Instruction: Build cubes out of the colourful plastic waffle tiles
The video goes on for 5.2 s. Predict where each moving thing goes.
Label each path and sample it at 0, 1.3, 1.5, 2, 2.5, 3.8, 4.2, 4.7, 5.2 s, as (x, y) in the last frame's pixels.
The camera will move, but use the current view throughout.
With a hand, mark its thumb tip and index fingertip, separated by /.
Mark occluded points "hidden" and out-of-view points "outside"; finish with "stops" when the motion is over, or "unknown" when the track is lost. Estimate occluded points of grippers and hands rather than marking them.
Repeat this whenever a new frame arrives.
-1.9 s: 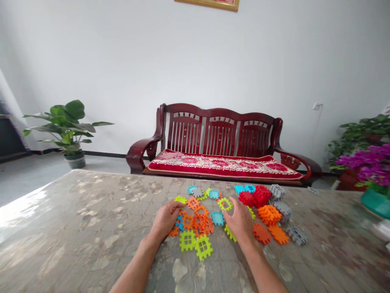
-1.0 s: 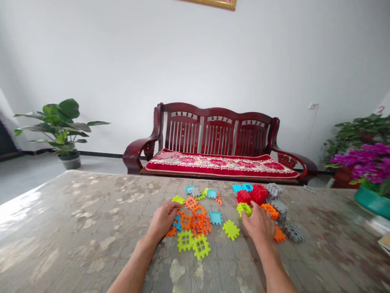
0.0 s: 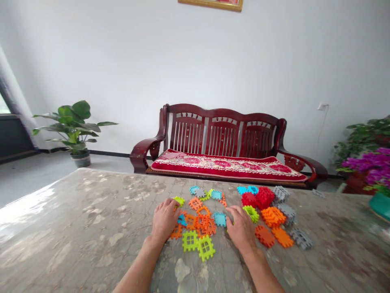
solid green waffle tile: (179, 201) (178, 201) (178, 202) (186, 211) (196, 217) (236, 211) stops
left hand: (178, 209)/(181, 207) (177, 208)/(175, 193) (176, 207)/(178, 200) (174, 215)/(183, 212) (182, 220)/(191, 219) (184, 209)/(190, 210) (184, 210)/(189, 211) (176, 201)/(175, 198) (188, 204)/(190, 196)
right hand: (230, 217)/(225, 210) (225, 215)/(220, 211) (225, 215)/(220, 212) (215, 220)/(212, 211) (198, 231)/(201, 210) (236, 216)/(239, 210) (235, 217)/(234, 213) (231, 215)/(228, 213) (226, 215)/(221, 214)

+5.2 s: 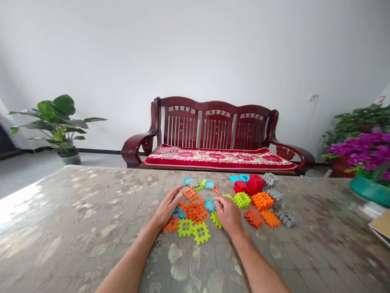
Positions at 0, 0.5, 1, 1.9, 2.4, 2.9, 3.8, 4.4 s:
solid green waffle tile: (216, 219) (216, 219) (221, 216) (225, 198) (225, 201) (229, 201) stops
green window waffle tile: (201, 233) (201, 233) (201, 233) (201, 233) (201, 233) (201, 231) (218, 210) (241, 196)
left hand: (181, 194)/(183, 186) (179, 195)/(180, 189) (179, 197)/(183, 194) stops
right hand: (218, 202)/(213, 201) (217, 208)/(215, 203) (225, 220)/(220, 208) (222, 200)/(221, 189) (222, 204)/(221, 196) (198, 237)/(202, 223) (225, 217)/(217, 202) (246, 200)/(243, 189)

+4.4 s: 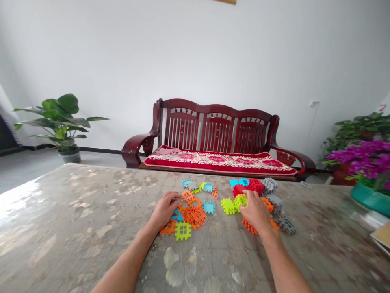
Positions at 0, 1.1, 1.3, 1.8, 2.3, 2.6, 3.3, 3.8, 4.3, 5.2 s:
green window waffle tile: (183, 231) (186, 237) (195, 238) (201, 235) (209, 229) (211, 225) (221, 214) (240, 200) stops
right hand: (245, 205)/(242, 193) (194, 246)/(190, 246) (200, 241)/(196, 238) (202, 243)/(199, 234) (211, 234)/(210, 221) (215, 232)/(212, 218) (228, 221)/(222, 208) (243, 204)/(243, 194) (244, 203)/(242, 196) (204, 216)/(199, 207)

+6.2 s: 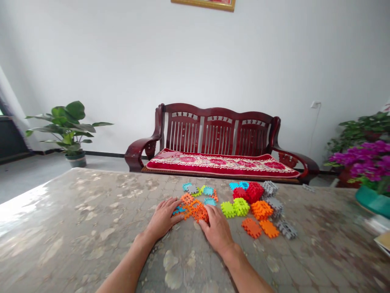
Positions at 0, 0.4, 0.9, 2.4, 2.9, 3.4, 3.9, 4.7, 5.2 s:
orange frame waffle tile: (200, 215) (205, 214) (206, 215) (209, 214) (221, 215) (267, 208) (263, 207) (260, 206) (260, 205)
blue triangular waffle tile: (179, 210) (174, 205) (169, 201) stops
left hand: (181, 216)/(183, 202) (175, 208)/(177, 200) (167, 202)/(168, 194) (159, 213)/(164, 207) (158, 211)/(162, 206) (159, 212)/(163, 208) stops
right hand: (204, 219)/(202, 207) (206, 215)/(207, 204) (209, 212)/(212, 204) (211, 218)/(214, 205) (223, 220)/(229, 207) (267, 208)/(278, 200) (262, 211)/(273, 201) (258, 210)/(270, 201) (246, 214)/(246, 205)

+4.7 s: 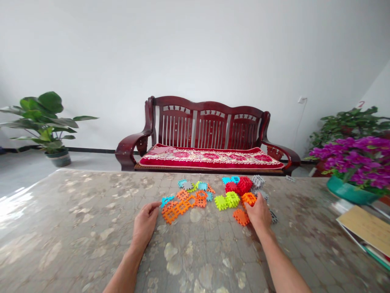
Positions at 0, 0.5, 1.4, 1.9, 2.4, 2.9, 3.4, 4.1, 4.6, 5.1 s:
orange round-hole waffle tile: (191, 201) (191, 201) (194, 207) (195, 210) (195, 212) (210, 207) (249, 195) stops
right hand: (247, 201)/(257, 193) (237, 206)/(237, 198) (197, 215)/(191, 210) (196, 216)/(195, 216) (200, 218)/(197, 210) (214, 213)/(215, 200) (251, 197)/(256, 188) (249, 197)/(257, 189) (197, 218)/(194, 205) (185, 218)/(180, 209)

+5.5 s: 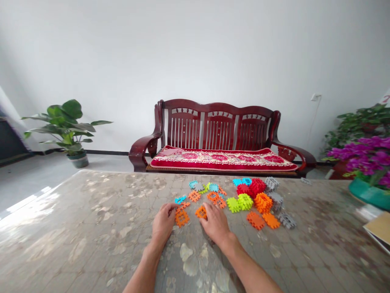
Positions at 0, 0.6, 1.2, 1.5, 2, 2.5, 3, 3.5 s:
orange window waffle tile: (202, 212) (218, 217) (221, 219) (241, 200) (262, 196) (263, 199) stops
orange cut-out waffle tile: (182, 218) (182, 218) (182, 218) (182, 218) (182, 218) (182, 218) (182, 218) (194, 214)
right hand: (204, 218)/(203, 205) (221, 223)/(219, 207) (229, 225)/(222, 207) (243, 207)/(244, 190) (266, 199)/(270, 185) (242, 207)/(236, 197) (182, 226)/(189, 204) (198, 219)/(199, 202)

